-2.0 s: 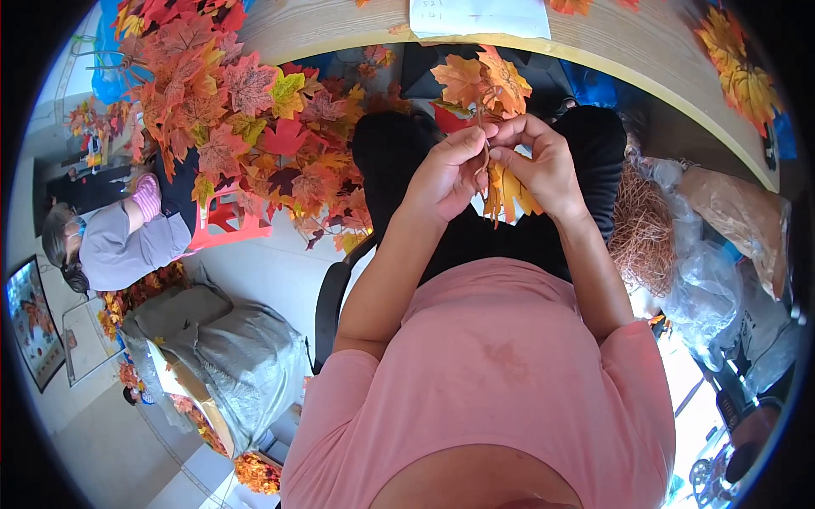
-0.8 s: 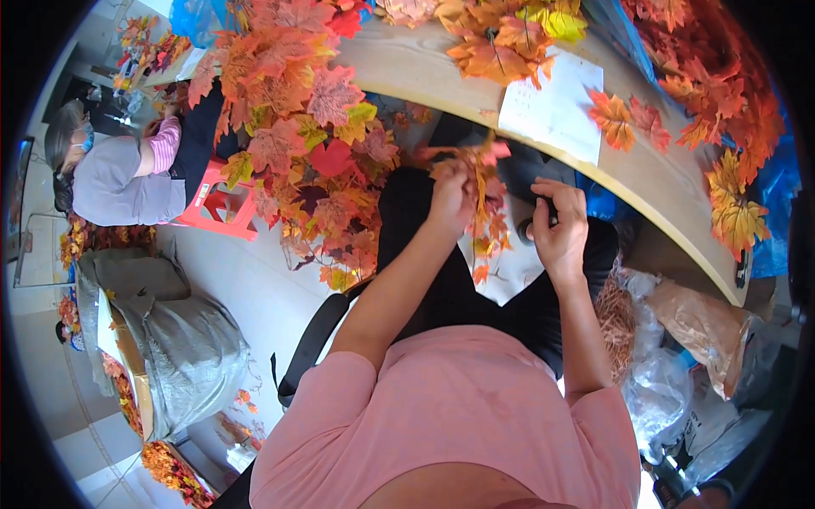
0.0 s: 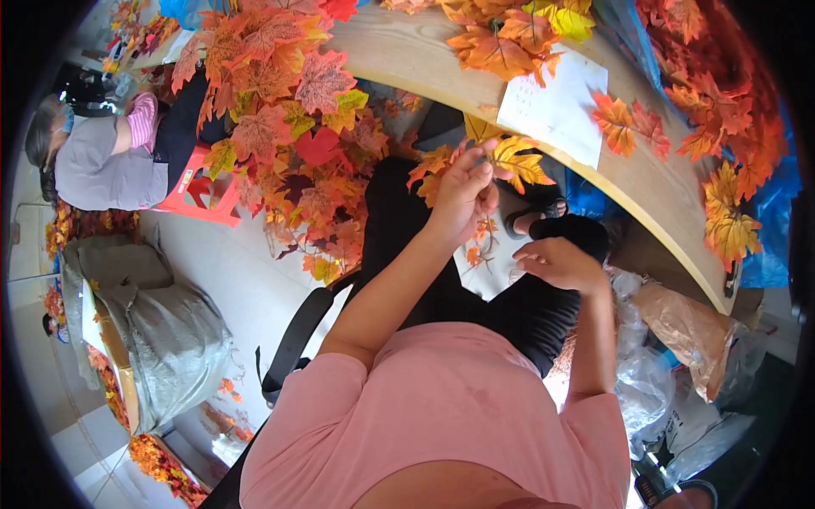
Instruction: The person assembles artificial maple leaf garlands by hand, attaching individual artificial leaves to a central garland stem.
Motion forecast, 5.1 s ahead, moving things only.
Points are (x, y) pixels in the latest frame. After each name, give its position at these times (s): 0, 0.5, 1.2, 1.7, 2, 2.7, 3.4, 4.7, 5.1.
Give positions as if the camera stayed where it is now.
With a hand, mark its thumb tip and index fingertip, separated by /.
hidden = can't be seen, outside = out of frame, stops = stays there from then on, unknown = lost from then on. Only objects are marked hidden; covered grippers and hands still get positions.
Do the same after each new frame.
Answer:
maple leaf garland stem: (484, 172) (491, 198) (494, 202) (473, 199) (481, 188) (496, 196) (497, 201) (493, 206) (467, 172)
orange maple leaf sprig: hidden (534, 25) (532, 19) (534, 35) (512, 241) (507, 252) (504, 257) (517, 182) hidden
left hand: (487, 165)/(493, 146) (496, 198)/(512, 198) (502, 211)/(509, 217) (483, 195)/(487, 201) (492, 184)/(495, 188) (505, 205)/(505, 205) (509, 218)/(509, 219) (492, 210)/(502, 212) (470, 157)/(478, 156)
right hand: (524, 258)/(523, 253) (536, 3)/(546, 3) outside (584, 23)/(586, 31) (527, 217)/(527, 209) (516, 227)/(516, 219) (514, 229)/(512, 226) (544, 179)/(543, 169) (460, 3)/outside

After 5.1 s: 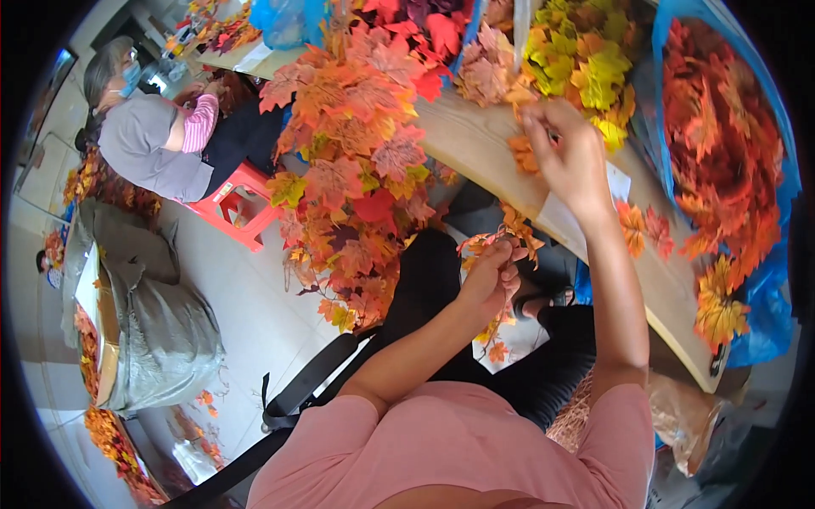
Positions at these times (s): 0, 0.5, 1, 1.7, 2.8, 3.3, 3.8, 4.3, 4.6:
maple leaf garland stem: (502, 255) (484, 246) (482, 244) (483, 247) (479, 245) (478, 247) (485, 253) (483, 250) (480, 248)
pale pink maple leaf sprig: hidden hidden hidden hidden hidden outside (495, 69) (483, 118) (483, 118)
left hand: (506, 243)/(513, 243) (494, 246)/(500, 247) (487, 257)/(493, 257) (485, 263)/(492, 263) (482, 260)/(487, 261) (483, 265)/(487, 266) (490, 270)/(497, 270) (490, 266)/(497, 266) (484, 262)/(491, 262)
right hand: (536, 119)/(535, 113) outside (436, 16)/outside (495, 41)/(481, 29) (419, 3)/(402, 1) outside (510, 62)/(516, 57) (456, 6)/(458, 5) (396, 15)/(397, 9)

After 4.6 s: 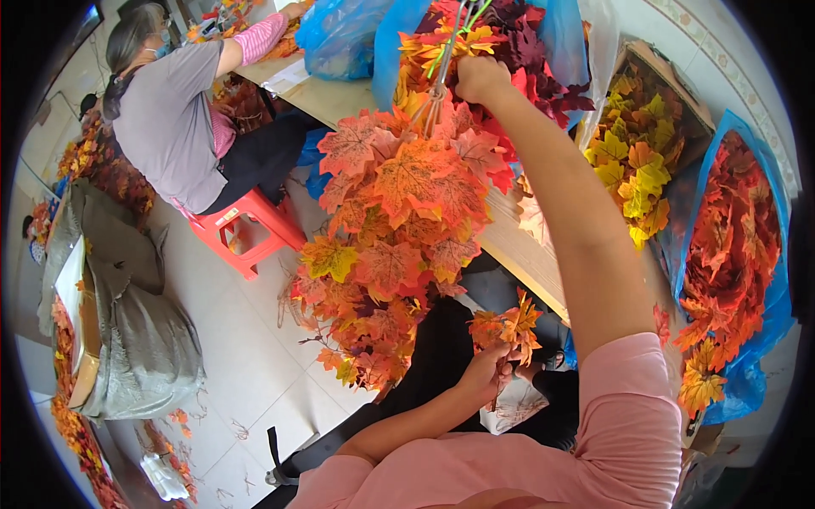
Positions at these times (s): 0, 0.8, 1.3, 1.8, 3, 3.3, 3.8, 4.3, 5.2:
maple leaf garland stem: (507, 332) (509, 338) (508, 339) (509, 338) (557, 366) (557, 367) (556, 368) (558, 371) (546, 374)
red and purple maple leaf sprig: hidden hidden hidden (509, 92) (563, 389) (563, 393) (561, 394) (562, 386) (563, 374)
left hand: (509, 345)/(515, 346) (513, 353)/(520, 352) (512, 354)/(519, 353) (515, 352)/(520, 353) (562, 368)/(561, 369) (558, 371)/(558, 372) (557, 374)/(555, 374) (554, 387)/(554, 384) (539, 371)/(541, 372)
right hand: (466, 78)/(466, 71) (510, 102)/(510, 91) (496, 73)/(489, 64) (516, 80)/(513, 77) (558, 386)/(565, 376) (558, 388)/(567, 379) (555, 391)/(562, 382) (551, 394)/(556, 387) (658, 334)/(662, 327)

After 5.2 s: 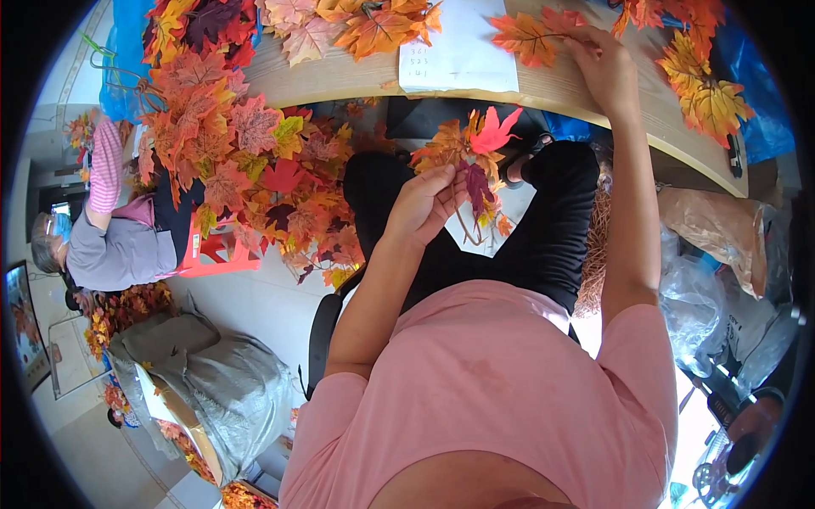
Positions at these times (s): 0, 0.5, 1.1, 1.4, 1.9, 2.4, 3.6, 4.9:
maple leaf garland stem: (462, 165) (447, 152) (453, 150) (452, 151) (454, 153) (455, 154) (421, 185) (427, 147)
pale pink maple leaf sprig: (307, 39) (307, 39) (307, 39) (307, 39) (307, 39) (307, 39) (307, 39) (475, 206)
red and purple maple leaf sprig: (486, 153) (475, 131) (484, 122) (482, 123) (477, 124) (481, 125) (405, 119) (462, 101)
orange-red veined maple leaf pair: (545, 37) (487, 210) (473, 209) (472, 212) (468, 212) (465, 215) (440, 186) hidden
left hand: (448, 167)/(456, 166) (451, 156)/(457, 155) (449, 164)/(458, 160) (450, 164)/(458, 161) (452, 166)/(460, 164) (449, 165)/(459, 162) (419, 183)/(440, 187) (447, 162)/(450, 160)
right hand: (574, 38)/(577, 29) (524, 207)/(526, 206) (473, 189)/(470, 178) (473, 189)/(470, 179) (470, 190)/(467, 184) (472, 190)/(468, 184) (424, 129)/(431, 129) (475, 186)/(471, 175)

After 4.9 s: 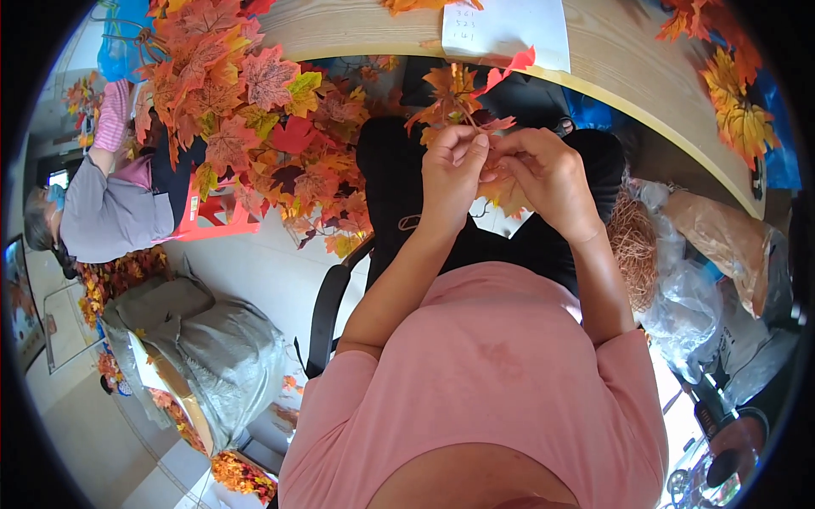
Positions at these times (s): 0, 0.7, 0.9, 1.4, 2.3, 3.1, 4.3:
maple leaf garland stem: (463, 117) (480, 127) (481, 129) (484, 128) (500, 144) (495, 135) (456, 135)
red and purple maple leaf sprig: (506, 74) (513, 83) (523, 83) (527, 84) (547, 103) (517, 112) (479, 107)
left hand: (483, 136)/(486, 134) (493, 142)/(495, 140) (498, 150)/(498, 148) (502, 154)/(499, 147) (494, 177)/(493, 161) (467, 151)/(474, 148) (454, 155)/(459, 151)
right hand: (512, 165)/(509, 154) (511, 170)/(508, 157) (511, 172)/(506, 159) (515, 172)/(511, 161) (529, 139)/(530, 134) (648, 111)/(649, 100) outside

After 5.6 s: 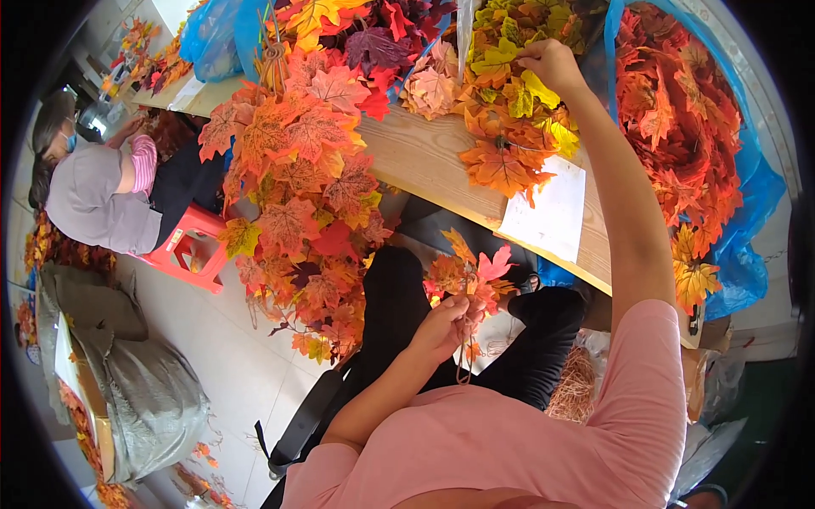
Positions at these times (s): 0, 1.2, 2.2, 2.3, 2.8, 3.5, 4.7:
maple leaf garland stem: (467, 284) (492, 291) (495, 289) (506, 289) (483, 285) (501, 289) (503, 291)
red and purple maple leaf sprig: (493, 267) (525, 266) (529, 275) (540, 273) (514, 262) (527, 266) (523, 266)
yellow-green maple leaf sprig: (520, 71) (507, 337) hidden hidden (477, 269) (501, 272) (529, 278)
golden yellow maple leaf sprig: hidden hidden hidden hidden (695, 279) (689, 291) (512, 350)
left hand: (469, 298)/(476, 300) (491, 295)/(498, 292) (492, 306)/(493, 299) (492, 317)/(490, 313) (461, 289)/(468, 286) (476, 297)/(481, 289) (495, 302)/(503, 300)
right hand: (521, 60)/(523, 53) (502, 314)/(502, 307) (505, 306)/(506, 300) (511, 304)/(512, 298) (683, 282)/(684, 280) (704, 279)/(706, 275) (505, 319)/(504, 313)

